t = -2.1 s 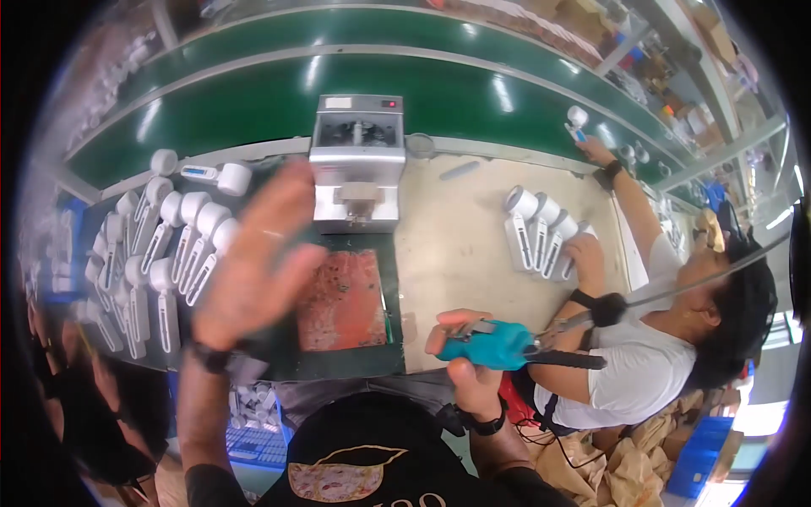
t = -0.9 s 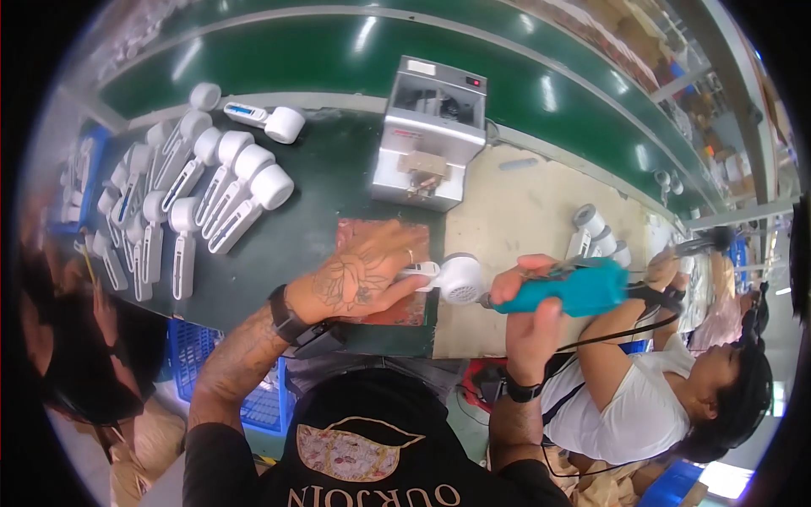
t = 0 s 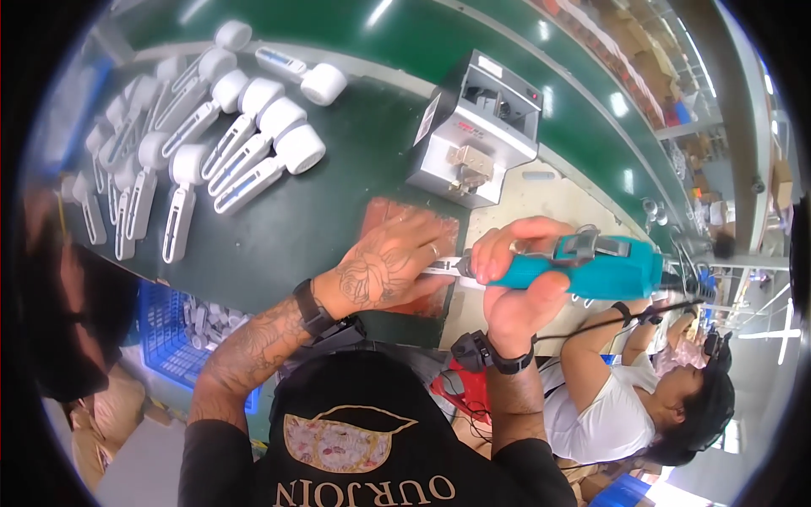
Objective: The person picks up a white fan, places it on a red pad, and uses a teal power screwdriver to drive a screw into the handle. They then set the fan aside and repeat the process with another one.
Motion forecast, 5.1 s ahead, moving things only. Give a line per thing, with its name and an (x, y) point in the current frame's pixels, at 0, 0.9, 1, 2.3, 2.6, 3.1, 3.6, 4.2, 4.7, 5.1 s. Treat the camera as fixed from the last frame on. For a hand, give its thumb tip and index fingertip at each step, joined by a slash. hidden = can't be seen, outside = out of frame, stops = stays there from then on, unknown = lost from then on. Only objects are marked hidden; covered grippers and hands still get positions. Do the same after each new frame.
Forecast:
teal power screwdriver: (573, 267) (529, 287) (528, 287) (556, 156) (573, 221) (555, 236) (550, 217) (551, 166) (560, 263) (551, 263)
left hand: (442, 278)/(451, 245) (439, 281)/(447, 247) (439, 281)/(447, 248) (444, 274)/(456, 237) (445, 273)/(455, 237) (443, 276)/(452, 238) (443, 273)/(451, 237) (440, 274)/(452, 233) (439, 265)/(452, 233) (439, 262)/(453, 235)
right hand: (567, 292)/(517, 221) (486, 293)/(478, 231) (484, 295)/(479, 231) (533, 139)/(513, 136) (548, 204)/(520, 188) (531, 228)/(508, 214) (527, 210)/(505, 203) (526, 156)/(507, 154) (533, 261)/(509, 236) (520, 263)/(505, 248)

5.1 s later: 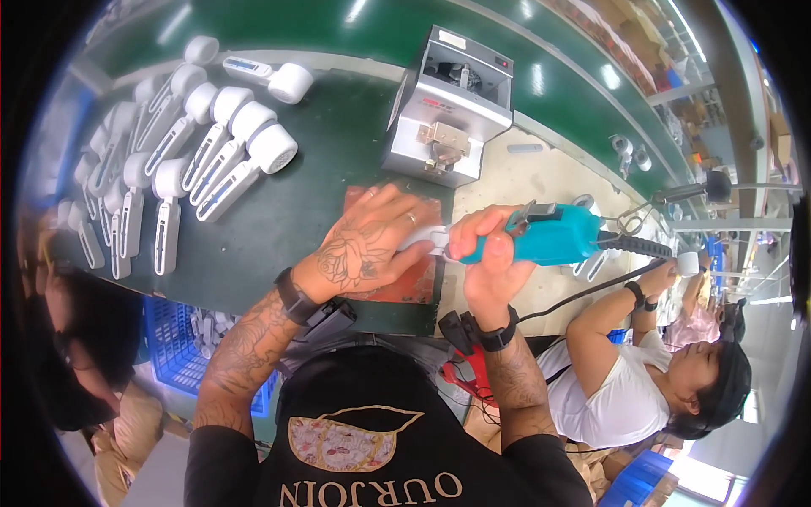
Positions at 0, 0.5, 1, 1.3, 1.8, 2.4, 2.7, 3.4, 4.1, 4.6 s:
teal power screwdriver: (535, 237) (578, 314) (556, 301) (562, 312) (551, 325) (531, 324) (524, 339) (546, 342) (562, 294) (547, 279)
white handheld fan: (433, 238) (425, 287) (80, 167) (94, 147) (92, 156) (92, 156) (92, 156) hidden hidden hidden
white handheld fan: (582, 205) (582, 205) (582, 205) (582, 205) (582, 205) (582, 205) (582, 205) (564, 202) (496, 256) (430, 255)
left hand: (422, 247)/(434, 218) (393, 295)/(404, 283) (84, 187)/(76, 175) (90, 165)/(84, 151) (370, 226)/(372, 185) (397, 262)/(407, 215) (401, 251)/(410, 206) (557, 210)/(531, 189) (457, 263)/(461, 241) (431, 277)/(435, 247)
right hand: (498, 240)/(484, 226) (592, 317)/(545, 286) (576, 306)/(525, 284) (574, 324)/(524, 292) (535, 338)/(515, 293) (509, 338)/(498, 296) (512, 348)/(496, 301) (533, 359)/(520, 305) (565, 316)/(528, 260) (560, 304)/(508, 224)

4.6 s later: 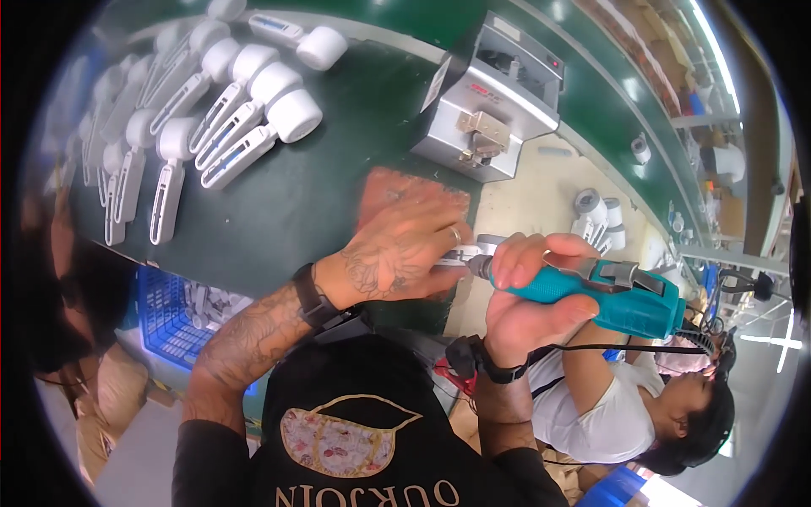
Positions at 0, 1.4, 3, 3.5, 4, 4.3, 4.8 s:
teal power screwdriver: (589, 295) (594, 299) (592, 293) (594, 290) (607, 281) (624, 203) (584, 121)
white handheld fan: (470, 252) (473, 254) (468, 264) (464, 264) (468, 257) (475, 239) (459, 227)
left hand: (453, 272)/(462, 241) (459, 270)/(466, 246) (457, 274)/(456, 247) (447, 272)/(447, 253) (457, 270)/(466, 243) (459, 250)/(461, 222) (455, 249)/(465, 208)
right hand: (601, 323)/(553, 230) (610, 339)/(563, 239) (597, 327)/(552, 233) (594, 319)/(548, 230) (606, 306)/(563, 222) (637, 209)/(579, 159) (559, 104)/(531, 98)

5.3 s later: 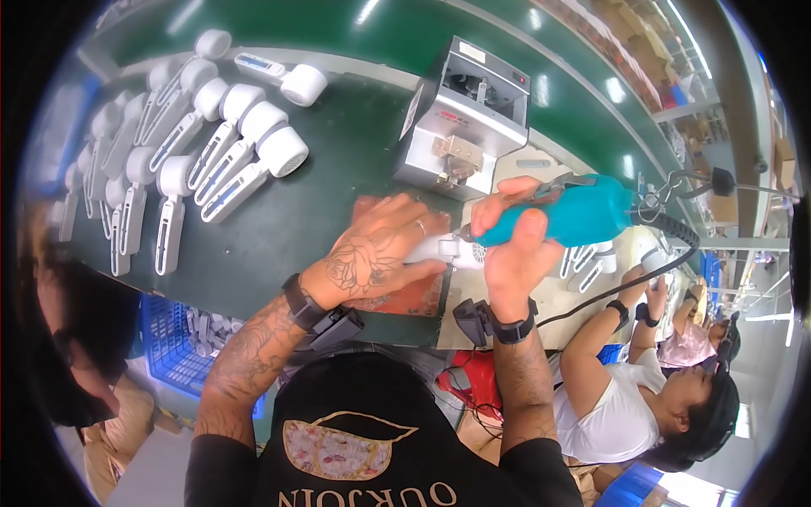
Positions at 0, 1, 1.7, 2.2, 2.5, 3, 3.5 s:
teal power screwdriver: (560, 215) (553, 141) (566, 258) (621, 262) (617, 141) (592, 271) (544, 282)
white handheld fan: (446, 250) (442, 247) (450, 248) (455, 247) (452, 249) (454, 245) (422, 176)
left hand: (437, 267)/(444, 225) (440, 265)/(446, 227) (434, 259)/(443, 229) (434, 254)/(445, 229) (432, 254)/(439, 235) (435, 262)/(446, 227) (397, 208)/(401, 175)
right hand: (538, 218)/(506, 187) (524, 127)/(506, 120) (541, 268)/(512, 222) (621, 256)/(578, 189) (617, 128)/(601, 100) (591, 260)/(584, 230) (511, 288)/(530, 265)

